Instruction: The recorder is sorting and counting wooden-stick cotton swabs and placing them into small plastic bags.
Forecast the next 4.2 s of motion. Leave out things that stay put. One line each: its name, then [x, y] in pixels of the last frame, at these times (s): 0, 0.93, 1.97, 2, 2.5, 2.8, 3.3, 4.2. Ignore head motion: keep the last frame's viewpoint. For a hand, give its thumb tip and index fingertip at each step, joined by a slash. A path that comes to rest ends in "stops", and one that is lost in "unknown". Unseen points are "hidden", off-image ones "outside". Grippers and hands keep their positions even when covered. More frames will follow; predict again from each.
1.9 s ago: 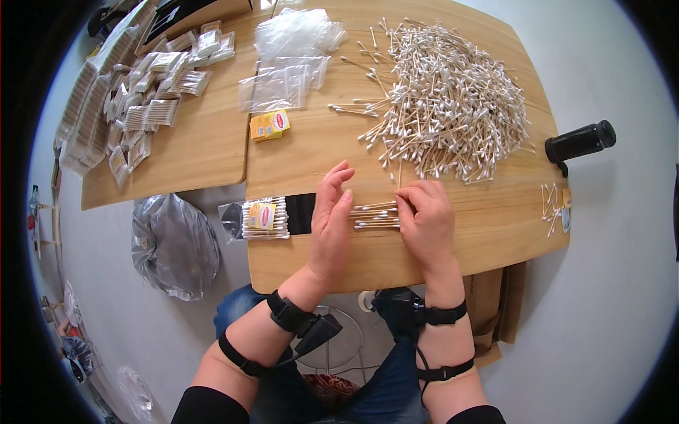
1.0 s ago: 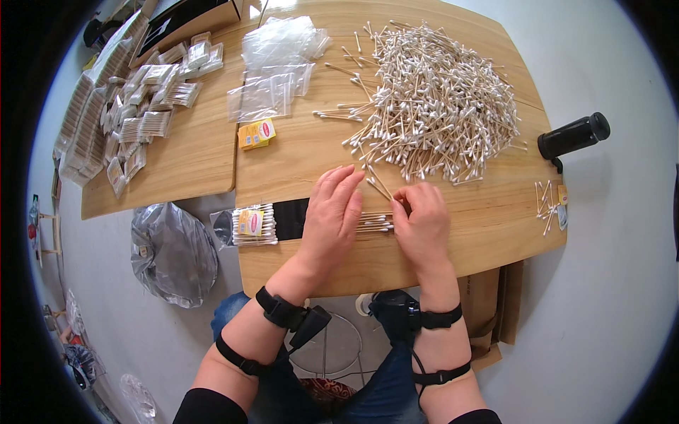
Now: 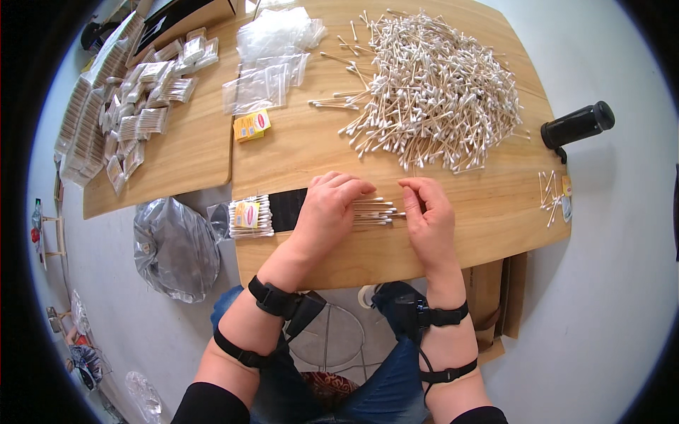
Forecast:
row of wooden cotton swabs: [371, 211] [360, 209] [356, 207] [355, 207] [356, 209] [356, 209] [354, 209] [360, 209]
left hand: [349, 194]/[366, 187] [366, 220]/[353, 173] [358, 229]/[337, 174] [358, 230]/[336, 174] unknown
right hand: [405, 191]/[403, 186] [420, 182]/[401, 165] [379, 212]/[382, 206] [380, 212]/[383, 206] [378, 211]/[383, 209] [377, 215]/[381, 214] [380, 213]/[385, 213] [515, 195]/[514, 186]

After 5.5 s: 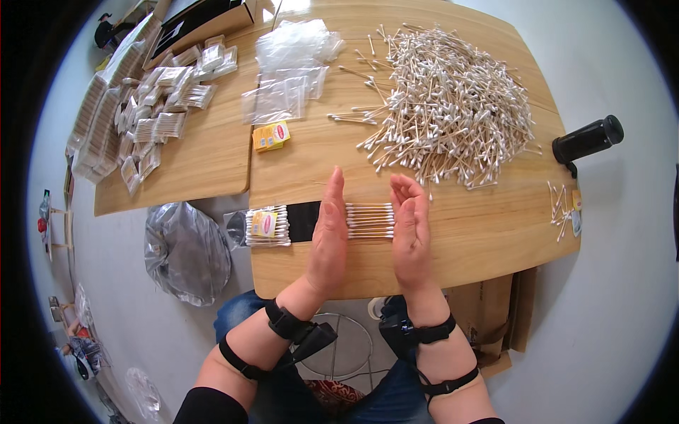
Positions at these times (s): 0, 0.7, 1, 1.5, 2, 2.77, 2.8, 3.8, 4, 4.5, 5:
row of wooden cotton swabs: [370, 220] [361, 222] [376, 221] [378, 228] [376, 225] [367, 229] [367, 229] [361, 225] [356, 222] [362, 221] [365, 220]
left hand: [326, 199]/[335, 169] [324, 207]/[337, 170] [374, 231]/[367, 190] [377, 238]/[371, 201] [371, 230]/[367, 197] [365, 227]/[357, 200] [363, 226]/[356, 198] [331, 211]/[348, 183] [319, 206]/[339, 179] [356, 217]/[350, 180] [358, 226]/[352, 189]
right hand: [408, 201]/[397, 179] [422, 198]/[405, 189] [439, 192]/[451, 185] [434, 214]/[437, 202] [416, 201]/[410, 189] [385, 204]/[383, 199] [382, 205]/[379, 198] [392, 202]/[380, 184] [387, 195]/[374, 179] [401, 207]/[393, 198] [397, 238]/[385, 234]

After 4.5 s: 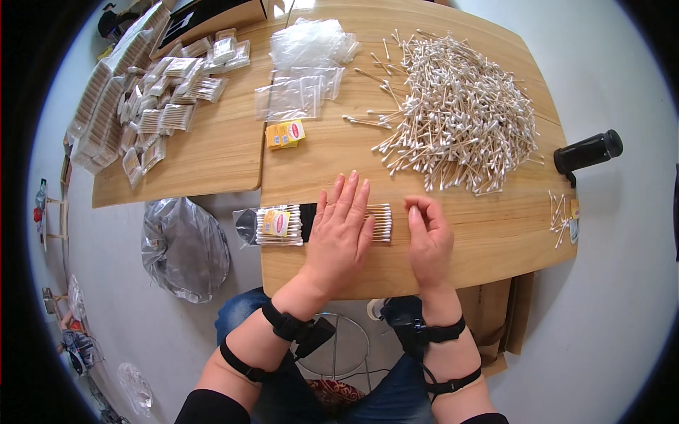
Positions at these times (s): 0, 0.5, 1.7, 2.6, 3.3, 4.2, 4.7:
right hand: [413, 210]/[406, 201] [408, 240]/[396, 236] [410, 233]/[398, 226] [410, 227]/[396, 213] [430, 196]/[431, 182] [401, 211]/[392, 201] [388, 235]/[393, 198]

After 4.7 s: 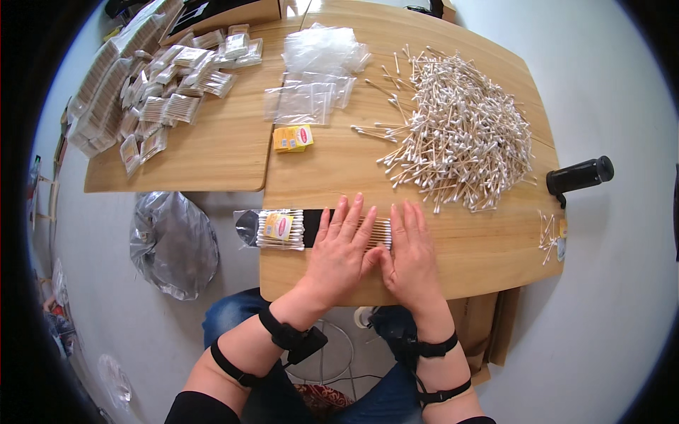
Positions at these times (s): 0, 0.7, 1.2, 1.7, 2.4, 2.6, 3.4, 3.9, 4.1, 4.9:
row of wooden cotton swabs: [373, 233] [361, 229] [333, 228] [329, 230] [319, 229] [317, 229] [309, 228] [300, 229] hidden hidden
clear bag of swabs with yellow label: [277, 228] [295, 229] [292, 229] [288, 230] [285, 228] [284, 228] [277, 227] stops
left hand: [377, 247]/[368, 209] [295, 208]/[284, 200] [281, 209]/[267, 201] [275, 208]/[264, 198] [273, 208]/[267, 212] [273, 208]/[268, 213] [258, 199]/[260, 206] [255, 194]/[260, 217] [254, 194]/[262, 216] [249, 196]/[252, 215]
right hand: [387, 245]/[395, 210] [365, 247]/[379, 209] [340, 248]/[349, 207] [337, 247]/[345, 207] [327, 247]/[335, 207] [325, 247]/[332, 207] [311, 251]/[325, 204] [290, 260]/[316, 206] [279, 260]/[308, 206] [285, 262]/[309, 212]

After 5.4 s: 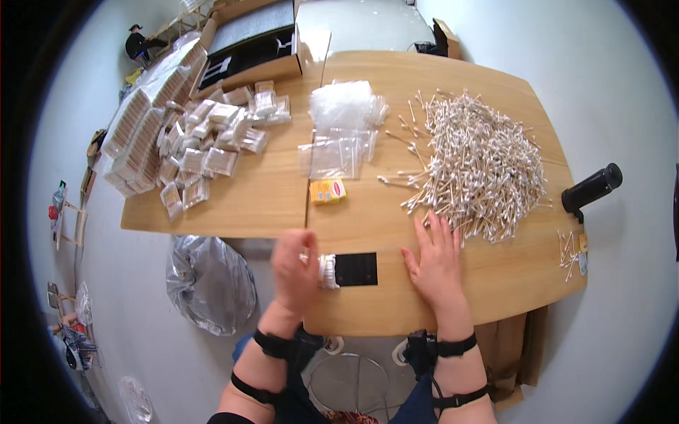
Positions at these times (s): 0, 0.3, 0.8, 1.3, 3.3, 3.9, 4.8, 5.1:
bunch of wooden cotton swabs: hidden hidden hidden [424, 246] [395, 282] [405, 282] [395, 289] [396, 289]
left hand: [313, 243]/[311, 238] [397, 273]/[402, 258] [405, 267]/[410, 244] [398, 265]/[413, 244] [385, 259]/[394, 250] [406, 251]/[399, 238] [381, 270]/[392, 269] [384, 292]/[389, 271]
right hand: [407, 251]/[422, 222] [415, 261]/[421, 242] [419, 265]/[415, 247] [445, 264]/[440, 254] [417, 279]/[404, 275] [423, 251]/[428, 241] [434, 266]/[428, 261] [426, 272]/[419, 266]

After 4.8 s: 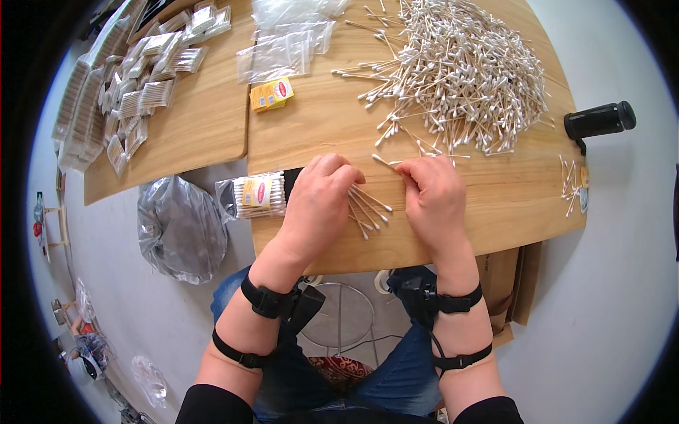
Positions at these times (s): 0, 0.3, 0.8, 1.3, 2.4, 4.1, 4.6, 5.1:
bunch of wooden cotton swabs: [364, 209] [363, 209] [367, 200] [364, 199] [372, 201] [378, 195] stops
left hand: [343, 186]/[358, 183] [348, 214]/[353, 185] [364, 202]/[356, 176] [356, 203]/[342, 180] [364, 193]/[355, 172] [372, 205]/[367, 176] [367, 194]/[362, 170] [370, 197]/[365, 178]
right hand: [412, 178]/[404, 171] [402, 185]/[393, 178] [422, 176]/[419, 166] [420, 182]/[424, 174] [397, 182]/[402, 178] [451, 169]/[457, 166] [419, 174]/[421, 172] [425, 159]/[432, 154]

